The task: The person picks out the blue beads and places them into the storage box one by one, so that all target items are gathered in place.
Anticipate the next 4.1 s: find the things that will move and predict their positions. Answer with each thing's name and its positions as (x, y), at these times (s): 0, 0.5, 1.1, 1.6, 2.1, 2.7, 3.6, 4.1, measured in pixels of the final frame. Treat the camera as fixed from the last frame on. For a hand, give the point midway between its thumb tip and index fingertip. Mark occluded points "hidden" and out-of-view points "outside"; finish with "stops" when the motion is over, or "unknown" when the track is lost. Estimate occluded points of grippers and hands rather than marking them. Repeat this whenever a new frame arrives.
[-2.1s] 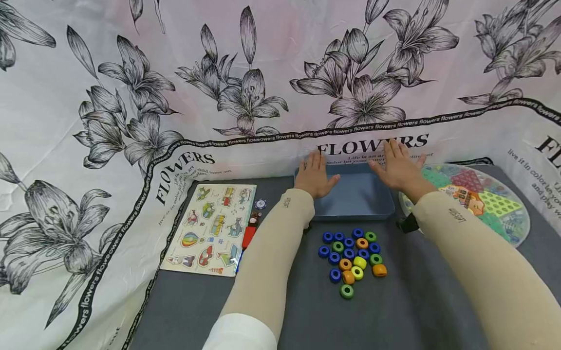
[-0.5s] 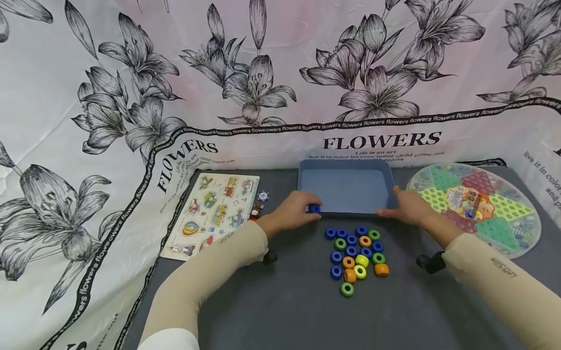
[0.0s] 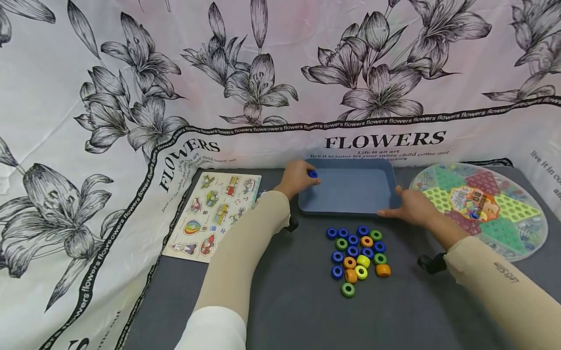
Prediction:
blue bead: (313, 174) (314, 176) (316, 193) (317, 208) stops
blue bead: (331, 233) (331, 233) (332, 232) (335, 230) (313, 179) (315, 177) (308, 207) (308, 207)
left hand: (322, 176) (324, 178) (337, 231) (342, 231) (327, 182) (327, 179) (344, 257) (347, 263)

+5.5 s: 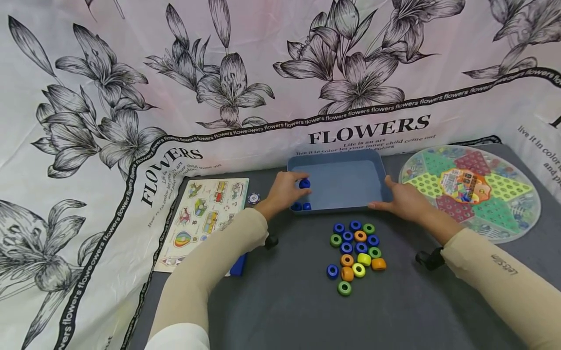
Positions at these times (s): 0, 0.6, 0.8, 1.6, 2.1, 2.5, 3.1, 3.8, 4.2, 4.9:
blue bead: (304, 184) (331, 204) stops
blue bead: (338, 228) (341, 230) (340, 230) (310, 181) (308, 179) (311, 182) (311, 199) stops
blue bead: (355, 226) (355, 226) (355, 226) (355, 226) (355, 226) (355, 226) (355, 226) (360, 222) (348, 200) (324, 185)
left hand: (315, 183) (347, 228) (348, 232) (323, 183) (319, 180) (322, 182) (360, 218) (366, 227) (355, 202) (332, 186)

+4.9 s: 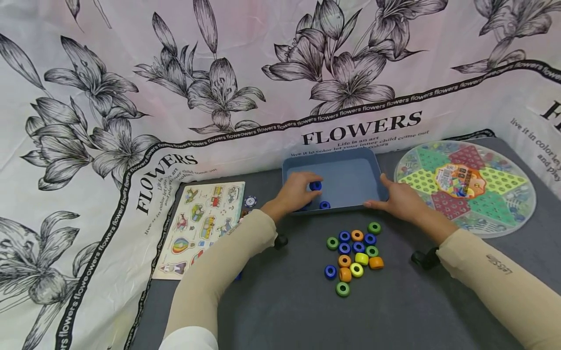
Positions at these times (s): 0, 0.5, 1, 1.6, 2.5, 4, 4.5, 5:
blue bead: (315, 186) (316, 185) (352, 171) stops
blue bead: (345, 236) (345, 236) (345, 236) (345, 235) (323, 187) (315, 205) stops
blue bead: (330, 272) (330, 272) (330, 272) (330, 272) (330, 272) (332, 275) (315, 204) (308, 192)
left hand: (327, 186) (328, 185) (343, 208) (358, 237) (336, 189) (341, 277) (327, 206) (320, 193)

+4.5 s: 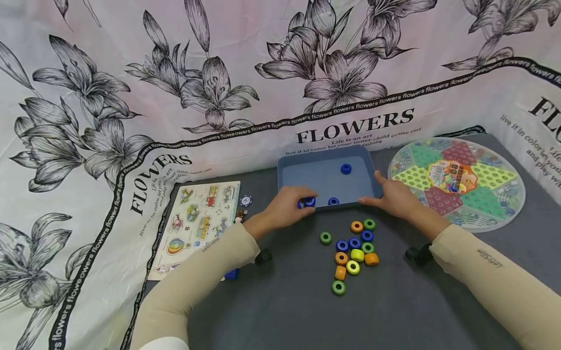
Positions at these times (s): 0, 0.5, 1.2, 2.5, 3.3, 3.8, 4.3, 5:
blue bead: (309, 201) (302, 189) (324, 200) stops
blue bead: (342, 246) (342, 246) (342, 246) (325, 200) (313, 187) (344, 173) stops
left hand: (322, 204) (315, 191) (318, 195) (336, 203) (325, 187) (329, 186) (342, 209) (366, 248)

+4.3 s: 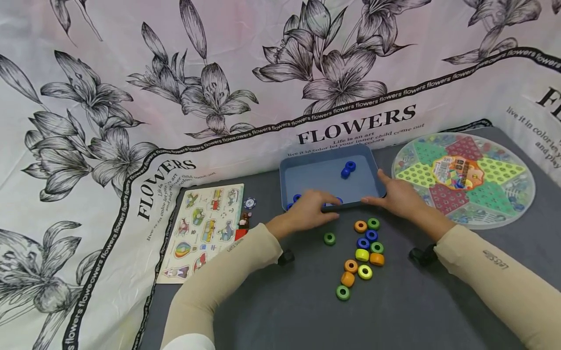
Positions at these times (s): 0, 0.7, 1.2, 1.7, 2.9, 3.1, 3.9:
blue bead: (363, 243) (363, 245) (343, 200) (336, 179) (355, 199) (355, 199) hidden
blue bead: (372, 235) (372, 235) (372, 235) (372, 235) (372, 235) (370, 231) (361, 213)
left hand: (344, 209) (370, 248) (355, 202) (347, 178) (368, 235) (378, 239) (373, 219)

